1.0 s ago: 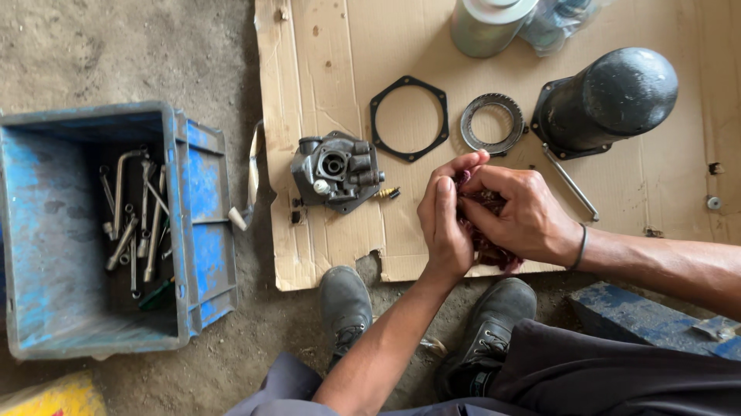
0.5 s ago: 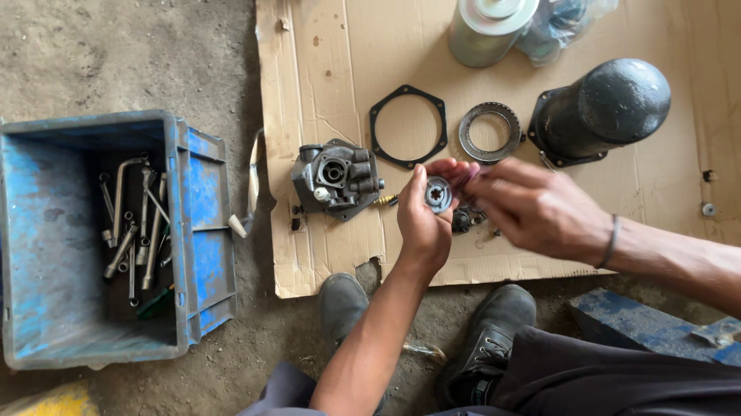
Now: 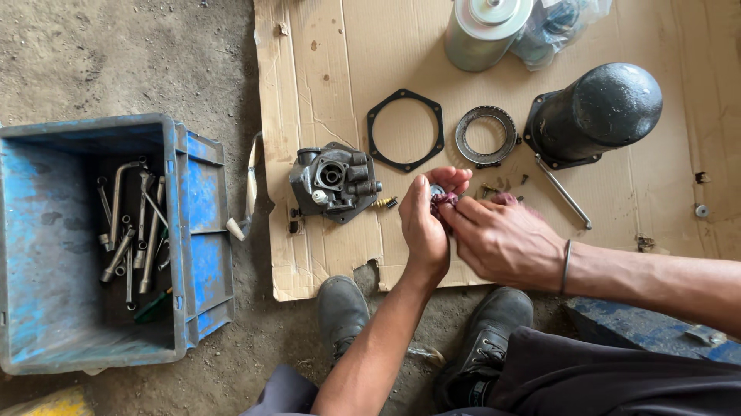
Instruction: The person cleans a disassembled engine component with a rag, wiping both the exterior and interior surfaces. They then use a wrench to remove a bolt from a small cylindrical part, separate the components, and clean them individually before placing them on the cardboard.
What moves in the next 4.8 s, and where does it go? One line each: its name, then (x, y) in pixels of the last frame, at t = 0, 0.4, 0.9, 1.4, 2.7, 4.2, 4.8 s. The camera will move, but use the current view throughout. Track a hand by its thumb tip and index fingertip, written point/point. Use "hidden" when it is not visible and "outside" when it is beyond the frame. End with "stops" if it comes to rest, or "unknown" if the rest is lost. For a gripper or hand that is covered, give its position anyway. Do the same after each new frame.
maroon rag: (447, 202) (452, 196) (518, 160) (494, 292) (453, 187) (487, 183) (632, 197)
small round silver metal disc: (435, 194) (435, 185) (442, 201) (438, 197) (424, 221) (413, 217) (414, 201)
left hand: (413, 177)/(449, 172) (412, 178)/(448, 163) (421, 169)/(462, 172) (410, 174)/(448, 173) (404, 170)/(462, 143) (417, 174)/(425, 165) (400, 190)/(405, 181)
right hand: (463, 241)/(444, 206) (457, 239)/(442, 200) (485, 230)/(463, 200) (457, 239)/(438, 217) (471, 226)/(445, 203) (476, 179)/(455, 131) (621, 203)/(628, 176)

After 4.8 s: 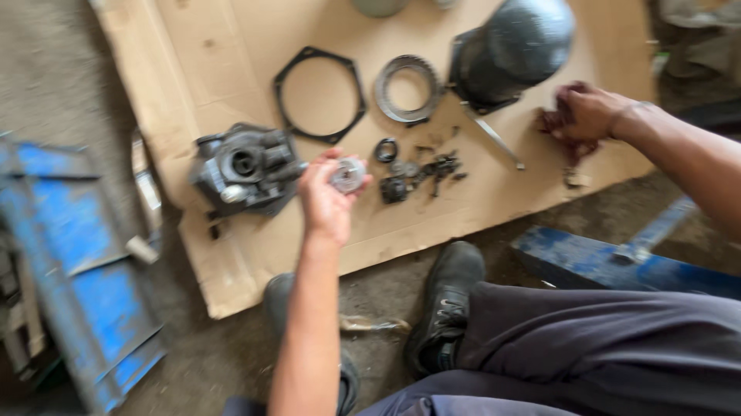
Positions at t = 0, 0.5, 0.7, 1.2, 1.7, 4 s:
maroon rag: (567, 132) (587, 119) stops
small round silver metal disc: (347, 174) (356, 189) (355, 189) (358, 186) hidden (344, 216)
left hand: (332, 163)/(336, 152) (352, 189)/(352, 175) (353, 190)/(349, 175) (362, 186)/(352, 175) (389, 172)/(380, 160) outside
right hand: (558, 138)/(563, 108) (500, 150)/(522, 137) (493, 157)/(511, 140) (484, 112)/(499, 104) outside outside

